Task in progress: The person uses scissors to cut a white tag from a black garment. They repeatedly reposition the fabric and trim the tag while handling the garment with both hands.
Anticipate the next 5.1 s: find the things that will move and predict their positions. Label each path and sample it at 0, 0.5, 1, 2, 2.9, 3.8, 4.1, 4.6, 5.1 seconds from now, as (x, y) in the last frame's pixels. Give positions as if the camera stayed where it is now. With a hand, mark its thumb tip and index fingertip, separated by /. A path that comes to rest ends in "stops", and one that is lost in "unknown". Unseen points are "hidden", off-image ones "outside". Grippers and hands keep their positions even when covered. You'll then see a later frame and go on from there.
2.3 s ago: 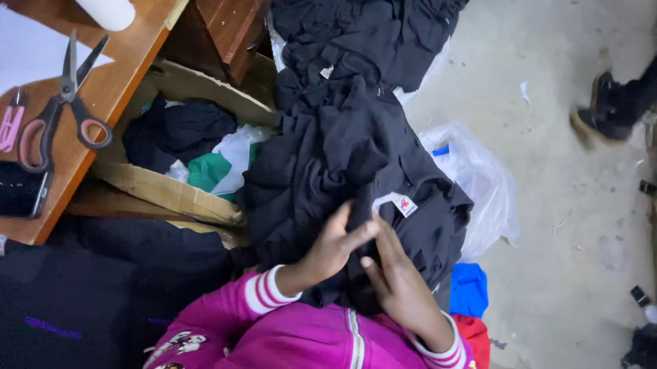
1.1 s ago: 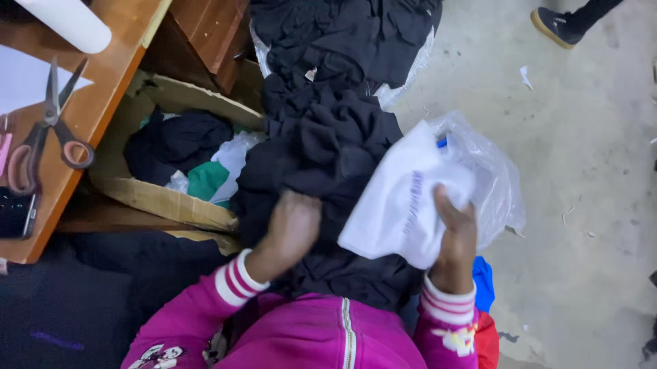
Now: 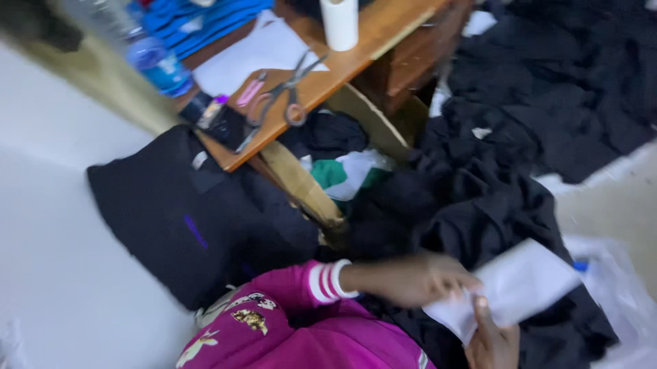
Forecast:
large scissors with dark handles: (287, 88) (289, 82) (363, 238) (395, 307) (449, 296) (507, 223) (517, 251) (539, 291) (511, 254)
black garment: (467, 246) (463, 245) (474, 247) (452, 239) (457, 237) (520, 259) (507, 248) (488, 245) (489, 258)
white backing tag with purple lettering: (508, 290) (499, 294) (525, 299) (508, 318) (494, 301) (516, 294) (534, 309) (541, 327) (507, 286)
left hand: (458, 300)/(479, 292) (291, 111)/(277, 105) (324, 290)/(353, 244) (365, 332)/(357, 319) (406, 301)/(404, 291) (496, 285)/(488, 265) (512, 306)/(503, 287) (525, 329)/(506, 301) (489, 288)/(485, 273)
right hand: (480, 304)/(475, 291) (456, 308)/(464, 299) (493, 303)/(517, 282) (469, 321)/(499, 303) (464, 332)/(467, 317) (615, 333)/(626, 351) (509, 322)/(511, 310) (518, 333)/(521, 364) outside

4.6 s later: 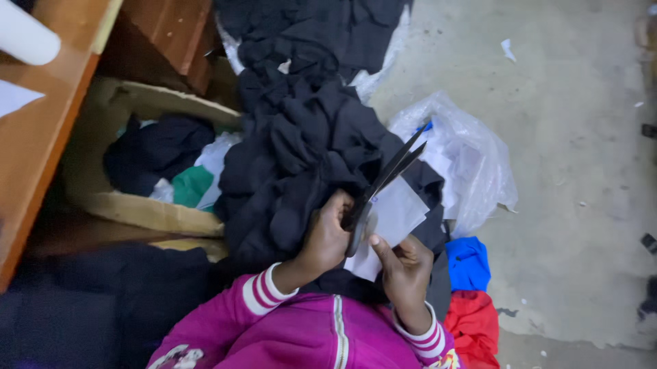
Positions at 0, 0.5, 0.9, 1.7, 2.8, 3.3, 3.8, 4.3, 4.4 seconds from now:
large scissors with dark handles: (372, 197) (352, 173) (366, 146) (395, 133) (331, 189) (313, 252) (322, 231) (327, 232) (334, 232)
black garment: (318, 184) (340, 186) (360, 187) (330, 193) (313, 178) (319, 184) (314, 183) (319, 190) (319, 190)
white backing tag with purple lettering: (388, 223) (365, 199) (372, 189) (356, 193) (363, 202) (382, 193) (360, 203) (356, 197) (356, 197)
left hand: (380, 233)/(359, 220) (354, 211)/(346, 199) (365, 177)/(352, 156) (371, 159)/(363, 141) (334, 237)/(320, 213) (297, 292)/(286, 286) (307, 278)/(297, 264) (321, 276)/(314, 270) (326, 279)/(313, 270)
right hand: (374, 241)/(388, 264) (536, 182)/(544, 188) (484, 174)/(476, 176) (347, 228)/(354, 238) (336, 216)/(332, 209) (388, 202)/(378, 196) (360, 212)/(353, 233) (429, 233)/(437, 238) (429, 232)/(433, 215)

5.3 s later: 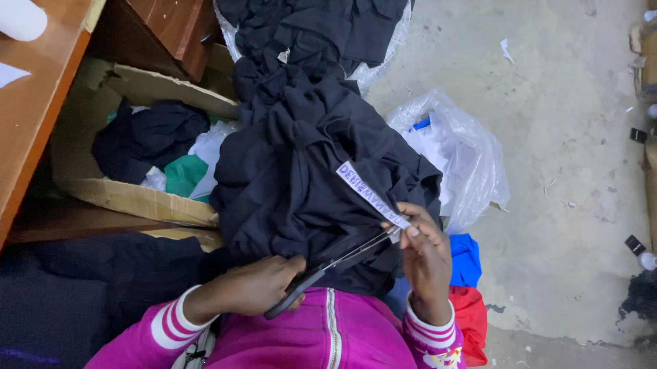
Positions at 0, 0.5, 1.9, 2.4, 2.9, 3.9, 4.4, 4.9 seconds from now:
large scissors with dark handles: (326, 266) (350, 231) (316, 168) (356, 201) (292, 158) (282, 118) (312, 171) (261, 126)
black garment: (323, 184) (323, 186) (331, 179) (327, 198) (331, 198) (326, 202) (324, 190) (321, 195)
white backing tag with purple lettering: (372, 197) (334, 204) hidden hidden hidden hidden hidden hidden
white backing tag with purple lettering: hidden hidden hidden hidden hidden (307, 187) (335, 163) (362, 185)
left hand: (299, 309)/(293, 289) (341, 272)/(328, 260) (333, 223)/(324, 216) (377, 216)/(359, 204) (335, 235)/(330, 181) (284, 157)/(265, 138) (323, 204)/(301, 183) (278, 166)/(261, 153)
right hand: (412, 234)/(403, 251) (372, 247)/(362, 261) (461, 179)/(446, 179) (375, 228)/(376, 220) (387, 237)/(366, 245) (321, 194)/(314, 167) (334, 170)/(343, 168) (385, 162)/(396, 160)

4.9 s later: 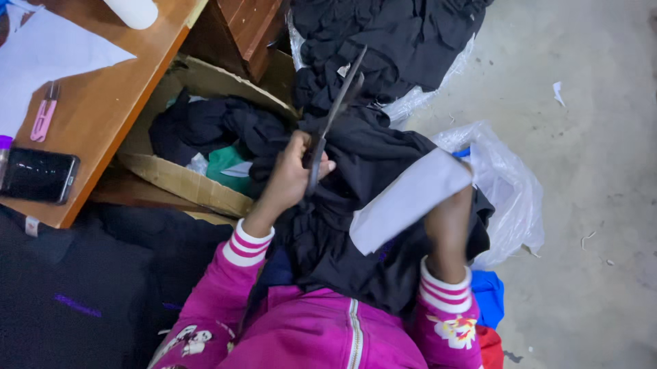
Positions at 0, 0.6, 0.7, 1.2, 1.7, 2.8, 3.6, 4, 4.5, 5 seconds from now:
large scissors with dark handles: (324, 131) (312, 147) (329, 165) (352, 174) (332, 279) (379, 249) (376, 161) (362, 171) (311, 163) (391, 119)
black garment: (364, 205) (369, 206) (368, 210) (373, 214) (360, 195) (357, 182) (391, 187) (381, 185) (359, 190) (365, 199)
white backing tag with purple lettering: (409, 201) (412, 200) (408, 204) (417, 190) (456, 207) (428, 244) (412, 166) (406, 174) (371, 200) (378, 213)
left hand: (333, 171)/(319, 156) (354, 207)/(346, 201) (362, 216)/(344, 194) (366, 225)/(360, 206) (305, 314)/(299, 301) (358, 291)/(348, 268) (373, 189)/(359, 179) (366, 213)/(359, 207) (349, 206)/(333, 188) (411, 170)/(404, 153)
right hand: (435, 182)/(447, 182) (453, 167)/(468, 168) (466, 177)/(482, 178) (378, 231)/(398, 200) (444, 226)/(446, 208) (400, 276)/(413, 251) (507, 209)/(526, 205) (507, 169)/(505, 170) (433, 204)/(412, 199) (377, 253)/(384, 230)

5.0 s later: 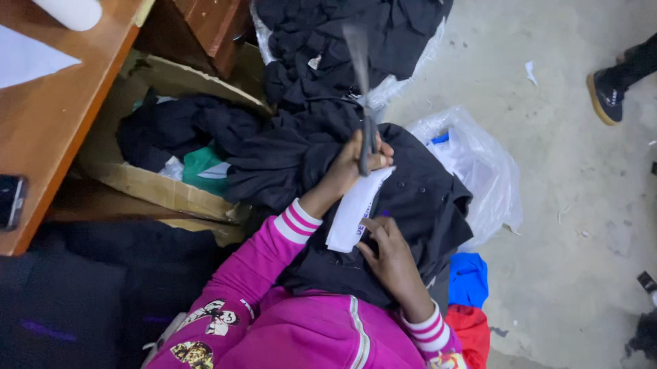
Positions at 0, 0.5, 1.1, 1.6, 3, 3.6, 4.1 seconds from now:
large scissors with dark handles: (366, 113) (326, 109) (323, 106) (356, 231) (340, 254) (343, 258) (350, 245)
black garment: (344, 195) (337, 203) (335, 204) (322, 195) (318, 198) (319, 194) (319, 192)
white backing tag with purple lettering: (357, 208) (350, 207) (356, 204) (385, 169) (398, 155) (394, 154) (392, 162)
left hand: (389, 165)/(382, 147) (365, 149)/(366, 143) (366, 151)/(361, 132) (358, 287)/(354, 276) (319, 291)/(312, 280) (320, 296)/(315, 286) (333, 286)/(328, 274)
right hand: (358, 249)/(363, 226) (338, 255)/(329, 220) (354, 239)/(361, 223) (402, 208)/(400, 215) (427, 198)/(414, 185) (425, 194)/(417, 181) (417, 203)/(413, 189)

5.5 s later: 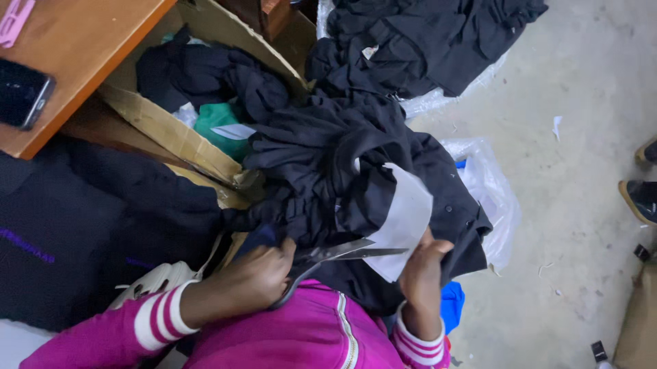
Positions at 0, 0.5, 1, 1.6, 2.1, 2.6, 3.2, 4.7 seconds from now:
large scissors with dark handles: (326, 254) (323, 252) (344, 256) (331, 252) (335, 254) (328, 238) (352, 181) (428, 233)
black garment: (344, 179) (341, 185) (345, 181) (342, 178) (336, 175) (337, 172) (348, 169) (402, 205)
white backing tag with purple lettering: (402, 223) (389, 220) (411, 236) (399, 243) (378, 248) (362, 260) (360, 255) hidden
left hand: (288, 281)/(296, 251) (294, 289)/(293, 277) (311, 290)/(306, 279) (299, 282)/(301, 256) (305, 289)/(303, 272) (289, 262)/(290, 253) (358, 250)/(335, 189) (415, 282)/(407, 256)
right hand: (449, 245)/(412, 215) (387, 239)/(384, 231) (407, 257)/(401, 235) (391, 264)/(386, 246) (364, 260)/(366, 240) (383, 249)/(383, 232) (395, 247)/(385, 238) (470, 267)/(467, 247)

